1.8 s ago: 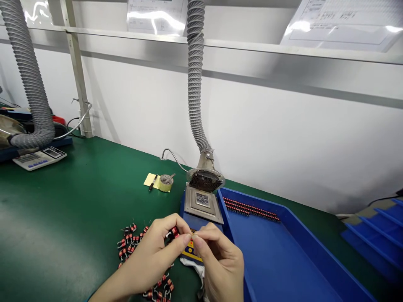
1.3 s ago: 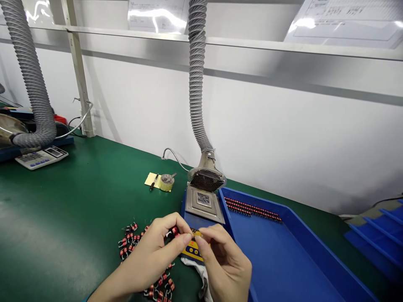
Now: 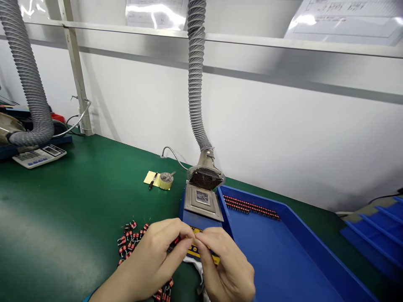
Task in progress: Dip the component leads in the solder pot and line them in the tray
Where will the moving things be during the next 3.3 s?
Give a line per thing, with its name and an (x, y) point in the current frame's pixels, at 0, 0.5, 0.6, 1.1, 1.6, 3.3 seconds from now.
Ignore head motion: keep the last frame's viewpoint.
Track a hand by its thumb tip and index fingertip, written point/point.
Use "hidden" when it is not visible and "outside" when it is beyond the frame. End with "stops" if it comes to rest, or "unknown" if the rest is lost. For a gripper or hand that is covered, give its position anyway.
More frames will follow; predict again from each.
small bunch of red and black coil components: (174, 242) (175, 243) hidden hidden hidden (171, 225)
left hand: (187, 235)/(192, 248) (188, 236)/(193, 250) (189, 238)/(195, 253) (189, 238)/(194, 255) (190, 239)/(196, 254) (163, 192)/(163, 199)
right hand: (198, 243)/(192, 245) (199, 243)/(193, 246) (203, 236)/(198, 258) (204, 234)/(201, 264) (204, 233)/(201, 263) (176, 222)/(173, 220)

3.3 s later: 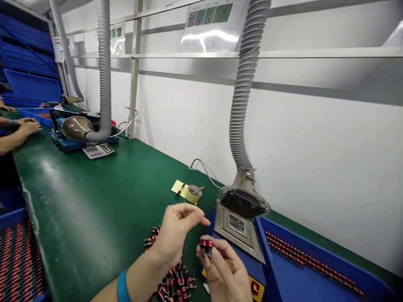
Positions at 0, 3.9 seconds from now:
small bunch of red and black coil components: (207, 245) (335, 292)
right hand: (213, 244)/(208, 240) (326, 274)/(325, 276)

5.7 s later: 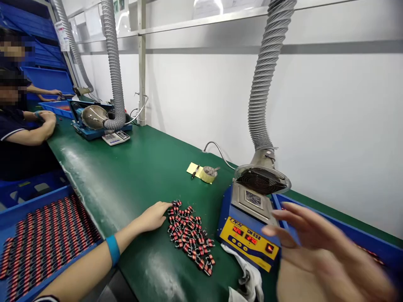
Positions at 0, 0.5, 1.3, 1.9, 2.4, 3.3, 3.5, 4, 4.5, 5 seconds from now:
small bunch of red and black coil components: hidden (186, 211) (246, 212) (252, 230) (249, 227) (250, 229) (250, 227) (248, 226) (239, 219) (238, 219)
left hand: (169, 218)/(174, 208) (195, 219)/(194, 213) (246, 193)/(240, 180) (266, 249)/(268, 211) (264, 244)/(262, 210) (262, 239)/(264, 213) (263, 236)/(267, 217) (264, 232)/(267, 222) (254, 219)/(257, 226) (253, 219)/(250, 233)
right hand: (291, 245)/(286, 217) (230, 223)/(221, 212) (251, 213)/(252, 212) (272, 224)/(261, 232) (260, 224)/(251, 228) (262, 221)/(255, 229) (262, 221)/(256, 231) (263, 221)/(257, 235) (257, 220)/(250, 224) (256, 218)/(249, 225)

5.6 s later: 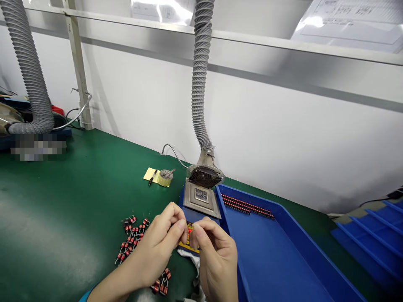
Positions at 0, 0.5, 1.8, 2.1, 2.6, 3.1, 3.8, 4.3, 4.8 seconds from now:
small bunch of red and black coil components: (176, 230) (175, 230) (175, 241) (175, 241) (174, 241) (173, 240) (173, 240) (173, 238) (173, 236)
left hand: (186, 218)/(184, 233) (191, 227)/(191, 240) (190, 233)/(191, 249) (189, 232)/(191, 247) (190, 234)/(192, 248) (187, 231)/(191, 244) (187, 233)/(193, 246) (187, 232)/(192, 246) (191, 232)/(191, 248)
right hand: (194, 225)/(191, 238) (192, 226)/(191, 232) (215, 232)/(203, 248) (198, 238)/(191, 241) (197, 241)/(192, 240) (200, 237)/(196, 235) (197, 238)/(196, 236) (207, 230)/(201, 257) (196, 236)/(194, 236)

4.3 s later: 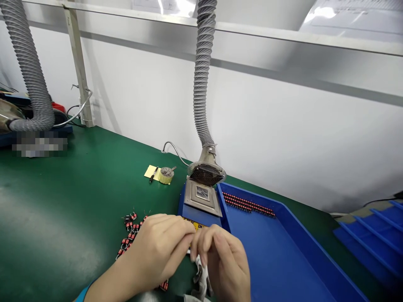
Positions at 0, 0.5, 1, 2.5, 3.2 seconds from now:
small bunch of red and black coil components: (174, 235) (174, 234) hidden (183, 216) (173, 223)
left hand: (188, 229)/(193, 244) (192, 230)/(192, 246) (188, 229)/(194, 244) (191, 225)/(191, 201) (171, 193)/(170, 203)
right hand: (209, 229)/(202, 255) (197, 234)/(195, 234) (209, 231)/(203, 248) (195, 216)/(188, 213) (178, 222)/(179, 218)

